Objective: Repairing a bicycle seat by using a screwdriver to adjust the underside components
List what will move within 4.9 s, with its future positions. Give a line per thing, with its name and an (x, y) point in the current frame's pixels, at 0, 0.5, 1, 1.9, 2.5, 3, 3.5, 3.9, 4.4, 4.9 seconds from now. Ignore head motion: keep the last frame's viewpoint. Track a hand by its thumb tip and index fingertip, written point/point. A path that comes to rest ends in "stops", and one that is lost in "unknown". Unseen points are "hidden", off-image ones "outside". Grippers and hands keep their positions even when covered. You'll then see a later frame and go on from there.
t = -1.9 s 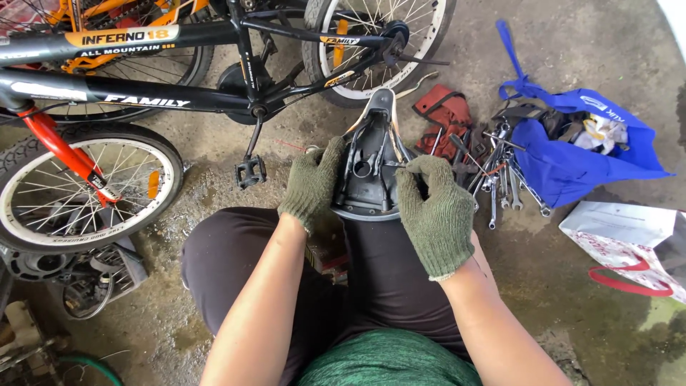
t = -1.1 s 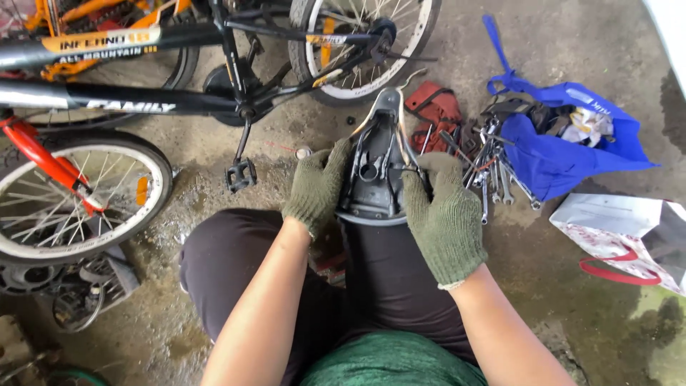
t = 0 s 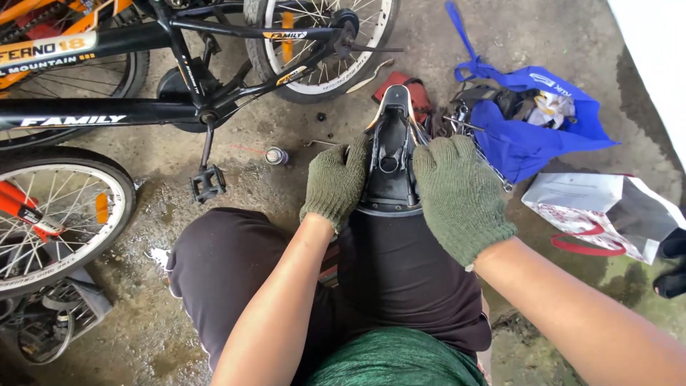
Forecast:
black bicycle saddle: (392, 158) (393, 156) (396, 157) (387, 161) (393, 165) (393, 165) (394, 170) (393, 164) (384, 171) (368, 178)
left hand: (368, 149)/(358, 158) (370, 142)/(365, 165) (373, 141)/(364, 167) (355, 144)/(358, 161) (359, 147)/(359, 160) (364, 147)/(362, 158) (371, 152)/(365, 160) (365, 151)/(363, 162) (351, 176)/(352, 166) (335, 217)/(320, 170)
right hand: (420, 173)/(414, 146) (420, 164)/(415, 149) (419, 166)/(417, 159) (414, 169)/(412, 143) (421, 182)/(426, 152) (418, 185)/(421, 173) (418, 187)/(415, 164) (424, 183)/(418, 161) (422, 200)/(421, 173) (416, 201)/(409, 187)

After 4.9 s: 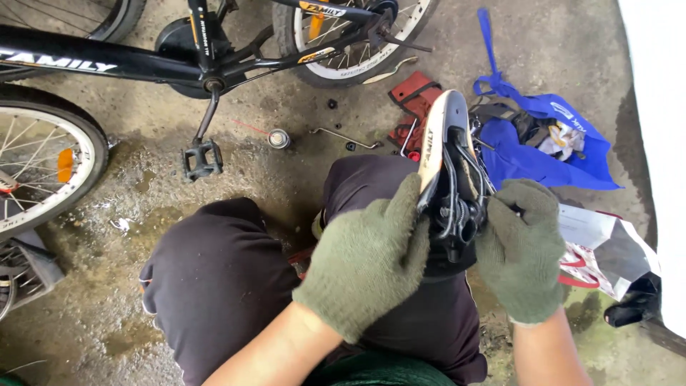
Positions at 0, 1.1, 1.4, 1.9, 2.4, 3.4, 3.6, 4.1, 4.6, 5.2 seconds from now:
black bicycle saddle: (450, 188) (441, 193) (446, 195) (446, 193) (436, 194) (430, 195) (430, 195) (425, 193) (416, 190) (415, 185)
left hand: (421, 228)/(412, 173) (401, 211)/(407, 162) (413, 215)/(422, 191) (419, 211)/(423, 192) (407, 212)/(414, 191) (403, 214)/(405, 194) (405, 212)/(406, 189) (394, 211)/(399, 191) (387, 209)/(390, 185) (386, 199)/(379, 175)
right hand: (484, 217)/(483, 202) (470, 216)/(473, 189) (484, 198)/(482, 175) (474, 206)/(474, 189) (463, 205)/(467, 190) (462, 201)/(466, 184) (460, 197)/(457, 182) (455, 197)/(459, 185) (451, 201)/(460, 179) (457, 198)/(462, 163)

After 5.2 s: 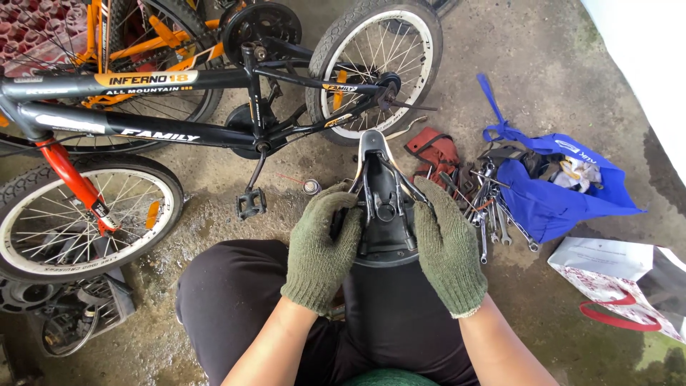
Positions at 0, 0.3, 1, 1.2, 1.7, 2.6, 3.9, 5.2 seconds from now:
black bicycle saddle: (383, 202) (369, 183) (306, 142) (262, 146) (246, 152) (275, 149) (226, 118) (239, 115)
small black clamp washer: hidden hidden hidden (357, 154) (357, 154) hidden (293, 130) (288, 139)
left hand: (361, 213)/(353, 194) (329, 194)/(327, 154) (282, 141)/(327, 136) (269, 152)/(309, 146) (220, 164)/(253, 155) (167, 149)/(207, 130) (145, 89)/(193, 66) (154, 96)/(200, 68)
right hand: (419, 211)/(419, 184) (416, 190)/(414, 162) (440, 91)/(433, 66) (453, 118)/(454, 107) (350, 126)/(351, 116) (349, 141)/(359, 135) (283, 151)/(274, 117) (274, 155)/(262, 124)

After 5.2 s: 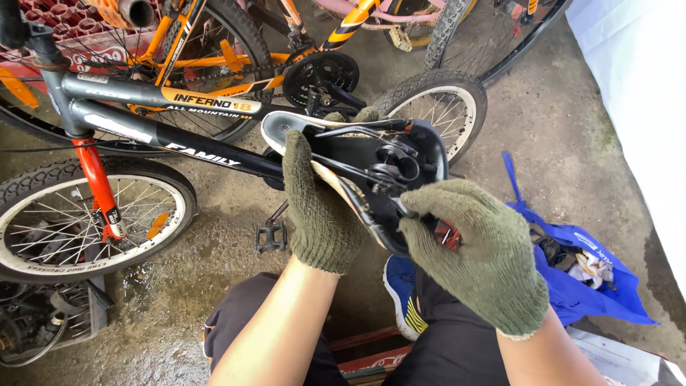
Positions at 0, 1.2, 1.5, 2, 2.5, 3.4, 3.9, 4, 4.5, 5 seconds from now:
small black clamp washer: (401, 205) (400, 202) (382, 204) (390, 203) (389, 200) (389, 195) (390, 193) (389, 192) (386, 200) (378, 209)
left hand: (294, 145)/(325, 116) (296, 141)/(337, 115) (298, 143)/(336, 118) (306, 144)/(335, 115) (317, 146)/(339, 116) (322, 148)/(337, 122) (318, 146)/(347, 126) (318, 146)/(347, 127) (314, 145)/(351, 123) (310, 144)/(347, 118)
right hand: (410, 230)/(413, 200) (410, 223)/(416, 192) (392, 222)/(396, 197) (397, 226)/(408, 197) (397, 218)/(399, 197) (392, 205)/(384, 193) (392, 200)/(413, 170) (395, 203)/(417, 162) (389, 217)/(428, 144) (377, 218)/(431, 136)

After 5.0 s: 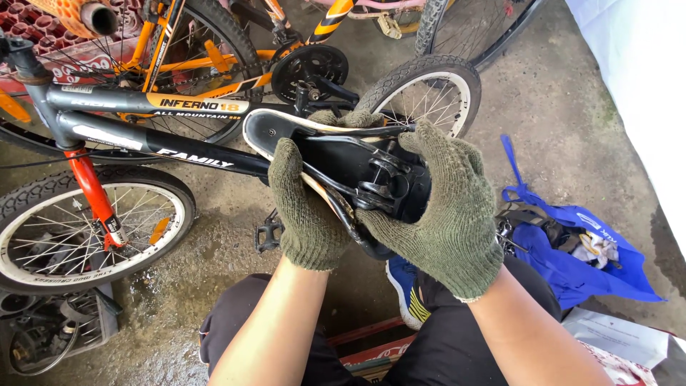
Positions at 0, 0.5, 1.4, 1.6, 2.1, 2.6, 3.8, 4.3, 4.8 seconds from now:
small black clamp washer: (367, 203) (367, 203) (364, 195) (365, 193) (366, 193) (365, 193) hidden (411, 181) (413, 182)
left hand: (289, 140)/(327, 112) (288, 142)/(325, 115) (286, 141)/(320, 114) (287, 140)/(320, 115) (283, 138)/(315, 113) (278, 138)/(308, 116) (277, 130)/(304, 114) (273, 132)/(297, 115) (269, 135)/(291, 108)
right hand: (365, 212)/(413, 126) (368, 210)/(394, 150) (366, 202)/(375, 150) (368, 201)/(372, 149) (369, 201)/(365, 158) (366, 202)/(367, 169) (369, 210)/(359, 184) (399, 191)/(409, 168) (409, 203)/(399, 177)

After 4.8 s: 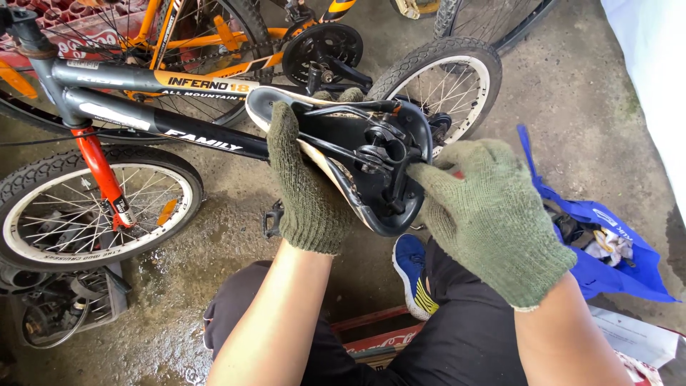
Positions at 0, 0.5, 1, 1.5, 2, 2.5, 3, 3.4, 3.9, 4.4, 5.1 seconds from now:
black bicycle saddle: (349, 153) (353, 156) (363, 157) (359, 157) (353, 152) (355, 150) (356, 150) (359, 150) (355, 159) (360, 161) (360, 170)
small black clamp washer: (434, 176) (435, 177) (428, 191) (399, 190) (389, 192) (389, 184) (386, 175) (392, 175) (388, 187) (390, 189) (390, 195)
left hand: (283, 119)/(306, 92) (278, 122)/(304, 97) (275, 121)/(325, 100) (284, 127)/(311, 103) (290, 130)/(314, 100) (303, 132)/(317, 102) (305, 133)/(323, 102) (301, 132)/(321, 103) (297, 133)/(325, 103) (310, 126)/(341, 104) (320, 125)/(340, 111)
right hand: (427, 197)/(418, 169) (441, 197)/(443, 175) (438, 210)/(435, 179) (405, 212)/(417, 190) (399, 212)/(396, 194) (396, 207)/(402, 189) (393, 192)/(407, 168) (395, 186)/(419, 138) (389, 200)/(439, 128) (384, 205)/(418, 132) (392, 220)/(399, 150)

